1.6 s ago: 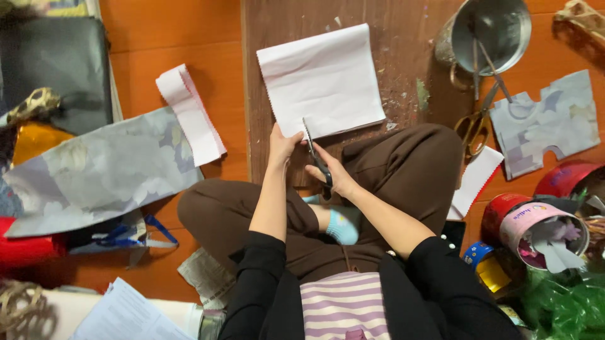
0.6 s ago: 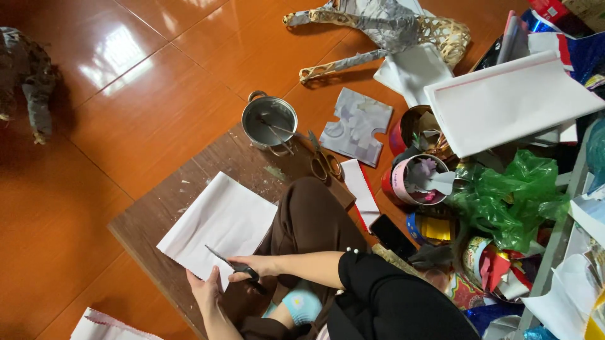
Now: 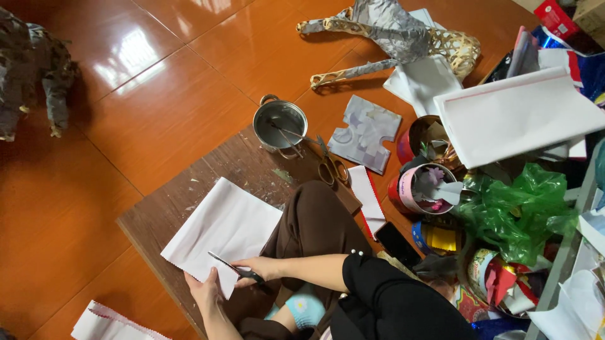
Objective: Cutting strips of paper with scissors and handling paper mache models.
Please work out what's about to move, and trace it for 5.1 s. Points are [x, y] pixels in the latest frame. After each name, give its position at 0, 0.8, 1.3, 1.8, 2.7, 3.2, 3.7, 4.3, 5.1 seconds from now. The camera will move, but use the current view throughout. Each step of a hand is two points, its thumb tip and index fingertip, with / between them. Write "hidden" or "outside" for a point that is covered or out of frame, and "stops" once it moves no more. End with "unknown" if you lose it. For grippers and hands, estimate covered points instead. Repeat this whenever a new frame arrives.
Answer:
black-handled scissors: [240, 271] [236, 265] [232, 277] [217, 270] [201, 263] [266, 247] [262, 237] [265, 247] [256, 244]
folded white paper sheet: [223, 232] [226, 232] [225, 239] [229, 243] [228, 236] [244, 238] [244, 238] [244, 238] [243, 228]
folded white paper strip: hidden hidden hidden [201, 276] [194, 275] [144, 338] [140, 339] stops
left hand: [214, 267]/[187, 260] [213, 266]/[182, 261] [214, 276]/[180, 274] [216, 278]/[184, 274] [202, 287]/[168, 280] outside [223, 278]/[217, 278] [248, 264]/[234, 269] [244, 263]/[243, 263]
right hand: [235, 288]/[225, 268] [229, 277]/[221, 267] [222, 287]/[212, 266] [210, 282]/[203, 260] [199, 274]/[190, 252] [262, 256]/[257, 239] [258, 251]/[271, 248] [263, 262]/[277, 256] [257, 264]/[267, 254]

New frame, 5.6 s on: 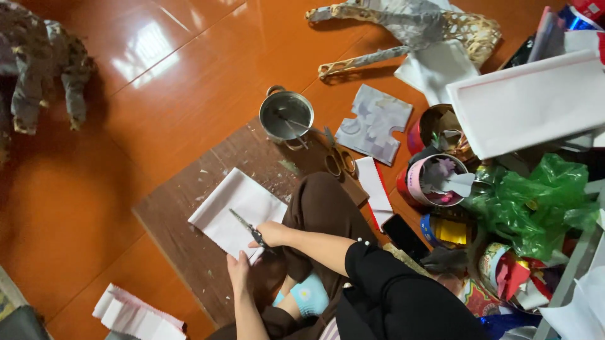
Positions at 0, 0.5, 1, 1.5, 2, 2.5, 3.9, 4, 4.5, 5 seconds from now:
black-handled scissors: [252, 232] [256, 229] [256, 229] [258, 237] [257, 238] [256, 235] [259, 211] [258, 213] [258, 219] [260, 268]
folded white paper sheet: [238, 213] [218, 226] [219, 227] [221, 230] [218, 231] [217, 229] [209, 222] stops
left hand: [241, 249]/[239, 246] [224, 263]/[213, 267] [224, 263]/[223, 265] [229, 265]/[218, 269] [229, 259]/[227, 256] [219, 258]/[226, 255] [222, 266]/[210, 259] [221, 265]/[210, 260] [227, 261]/[210, 259] [230, 261]/[214, 259]
right hand: [249, 248]/[263, 241] [251, 243]/[263, 236] [251, 245]/[262, 237] [256, 254]/[262, 240] [257, 255]/[264, 244] [255, 253]/[261, 240] [250, 224]/[255, 215] [250, 226]/[256, 221] [252, 232]/[257, 217] [257, 276]/[253, 264]

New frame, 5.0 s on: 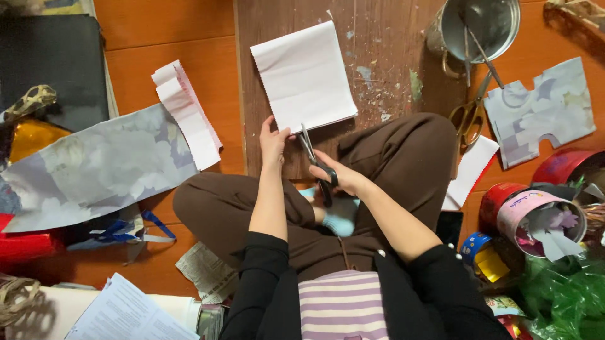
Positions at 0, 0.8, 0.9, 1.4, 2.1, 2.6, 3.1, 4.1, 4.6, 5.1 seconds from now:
black-handled scissors: [316, 162] [311, 154] [313, 156] [312, 150] [308, 146] [308, 131] [315, 122] [315, 110] [358, 126] [338, 126]
folded white paper sheet: [303, 78] [304, 80] [305, 81] [311, 89] [310, 98] [319, 105] [338, 107] [352, 118] stops
folded white paper strip with red underside: hidden hidden hidden hidden hidden hidden hidden [298, 110] [226, 89] [176, 121]
left hand: [288, 128]/[275, 114] [288, 132]/[275, 115] [288, 131]/[275, 114] [296, 129]/[280, 110] [294, 128]/[277, 106] [300, 131]/[282, 104] [302, 134]/[292, 107] [310, 137]/[298, 108] [240, 115]/[216, 84] [256, 119]/[246, 108]
right hand: [311, 168]/[310, 151] [301, 162]/[305, 140] [302, 164]/[307, 140] [302, 157]/[307, 137] [295, 154]/[300, 129] [298, 133]/[298, 114] [302, 132]/[305, 105] [300, 114]/[312, 87] [345, 139]/[349, 108] [325, 138]/[338, 129]

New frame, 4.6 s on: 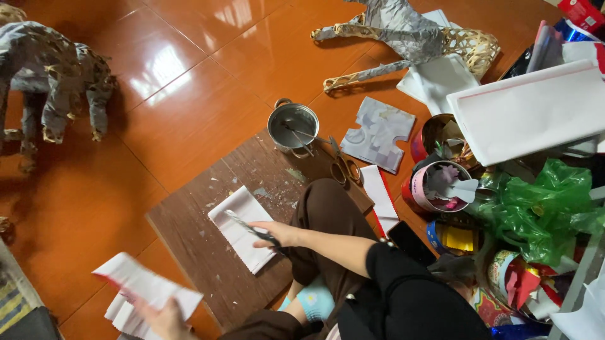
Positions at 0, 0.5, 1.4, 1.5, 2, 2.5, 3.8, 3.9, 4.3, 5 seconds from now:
black-handled scissors: [257, 232] [255, 242] [251, 252] [248, 254] [250, 254] [254, 278] [245, 278] [245, 277] [245, 279] [238, 262]
folded white paper sheet: [246, 227] [246, 227] [224, 236] [219, 238] [193, 249] [196, 245] [212, 247] [212, 247] [220, 254] [228, 251]
folded white paper strip with red underside: [149, 286] outside stops
left hand: [173, 296]/[138, 289] [190, 289]/[177, 287] [241, 266]/[222, 264] [236, 270]/[215, 263] [219, 275]/[198, 274] [215, 274]/[197, 274] [224, 271]/[201, 268] [225, 271]/[202, 269] [227, 272]/[206, 268] [233, 270]/[215, 262]
right hand: [252, 248]/[244, 226] [252, 258]/[258, 244] [253, 270]/[261, 261] [251, 270]/[258, 260] [247, 269]/[245, 242] [256, 284]/[246, 264] [240, 291]/[239, 273] [239, 291]/[238, 270] [240, 291]/[239, 273] [232, 274]/[228, 257]

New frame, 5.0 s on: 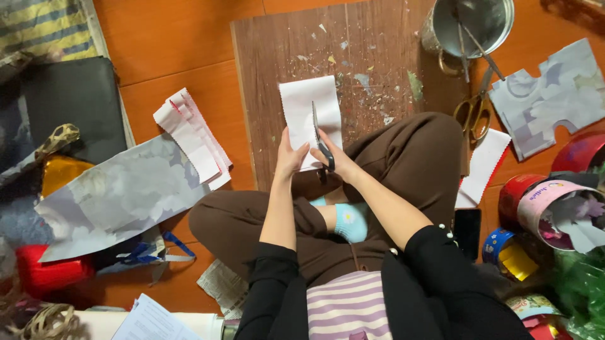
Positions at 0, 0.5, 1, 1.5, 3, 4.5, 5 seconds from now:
black-handled scissors: [320, 144] [323, 137] [324, 139] [321, 145] [389, 82] [396, 69] [396, 69]
folded white paper sheet: [312, 121] [320, 120] [326, 114] [335, 110] [328, 123] [318, 150] [300, 152]
narrow folded white paper strip: hidden [303, 128] [305, 125] [312, 138] [189, 150] [168, 128] [168, 128]
left hand: [308, 143]/[295, 124] [311, 147]/[300, 126] [312, 147]/[304, 126] [320, 159]/[310, 137] [246, 171]/[237, 159] [320, 176]/[301, 139] [318, 176]/[290, 146]
right hand: [310, 152]/[312, 131] [313, 145]/[314, 124] [311, 140]/[315, 117] [310, 146]/[309, 127] [375, 89]/[392, 61] [318, 149]/[312, 158] [317, 150]/[307, 149]

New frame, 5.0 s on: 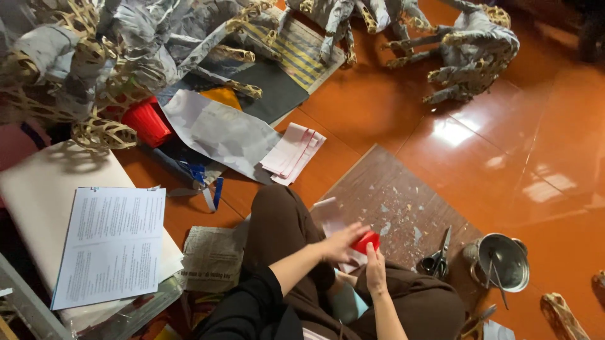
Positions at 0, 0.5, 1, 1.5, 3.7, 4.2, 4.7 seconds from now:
folded white paper sheet: [350, 238] [338, 205] [401, 262] outside stops
left hand: [358, 257]/[366, 222] [335, 180]/[345, 172] [325, 179]/[332, 174] [351, 245]/[351, 230] [351, 312]/[346, 272] [347, 309]/[350, 267] [331, 218]/[351, 217]
right hand: [371, 244]/[361, 239] [347, 254]/[346, 243] outside outside unknown

